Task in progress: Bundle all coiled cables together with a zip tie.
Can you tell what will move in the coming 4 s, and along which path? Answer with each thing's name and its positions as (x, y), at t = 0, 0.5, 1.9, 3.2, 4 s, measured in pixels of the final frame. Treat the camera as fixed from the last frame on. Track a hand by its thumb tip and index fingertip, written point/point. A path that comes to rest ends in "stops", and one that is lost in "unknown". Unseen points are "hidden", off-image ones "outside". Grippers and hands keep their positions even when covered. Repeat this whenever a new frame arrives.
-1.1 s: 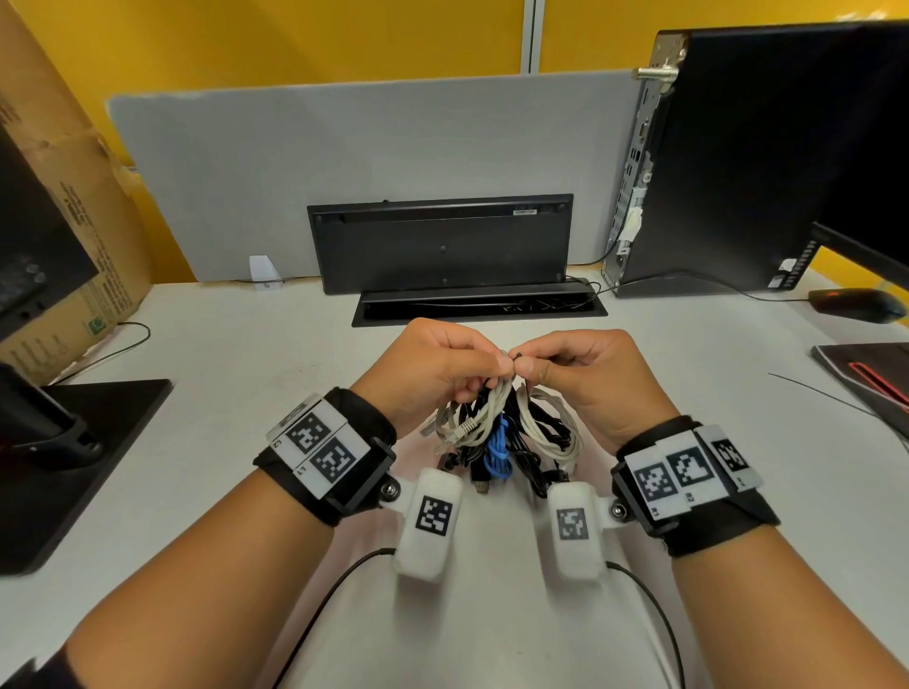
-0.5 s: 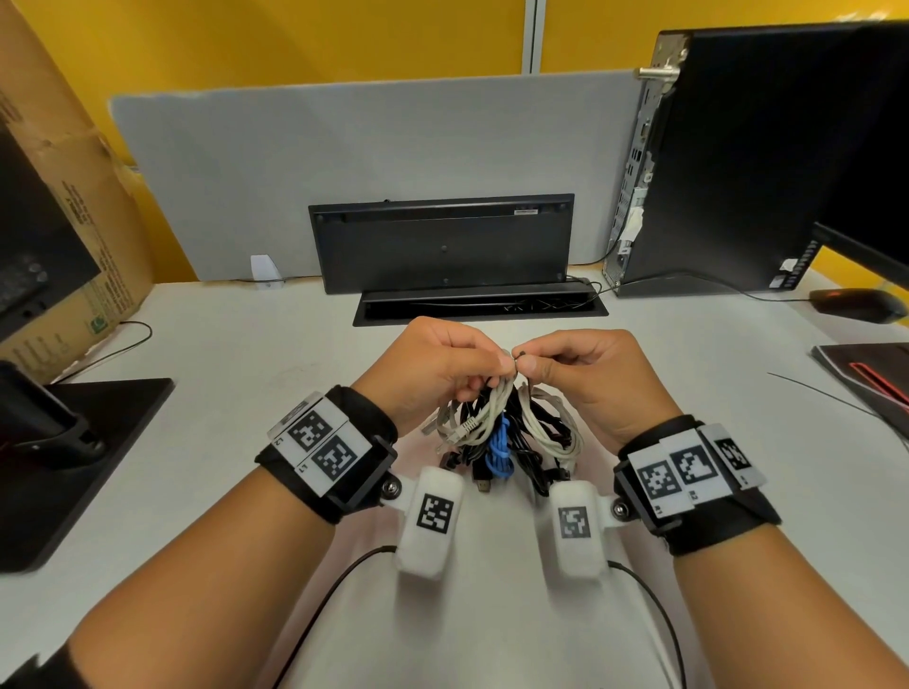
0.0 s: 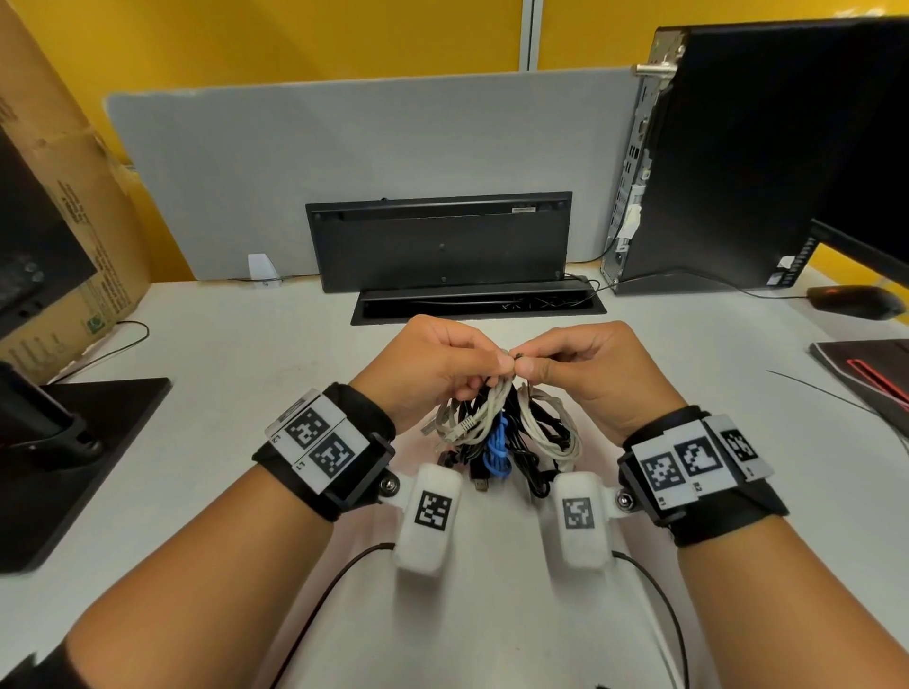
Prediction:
bundle of coiled white, black and blue cables: (504, 432) (502, 430) (505, 421) (504, 413) (504, 406)
thin black zip tie: (514, 359) (512, 357) (510, 349) (508, 344) (506, 340)
left hand: (505, 365)/(504, 375) (505, 360)/(507, 368) (502, 350)/(504, 356) (499, 344)/(503, 352) (495, 345)/(499, 355)
right hand: (519, 368)/(513, 354) (514, 368)/(511, 354) (514, 350)/(507, 339) (514, 338)/(515, 354) (516, 337)/(516, 359)

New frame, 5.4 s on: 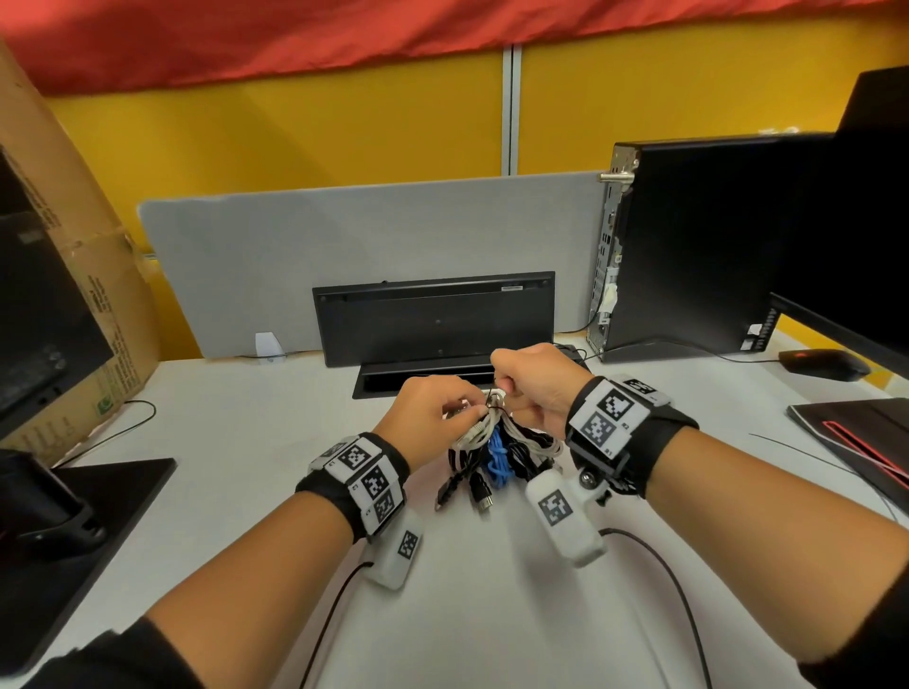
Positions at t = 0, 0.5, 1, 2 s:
right hand: (498, 376)/(510, 387) (511, 369)/(514, 387) (507, 367)/(505, 382) (521, 353)/(534, 365)

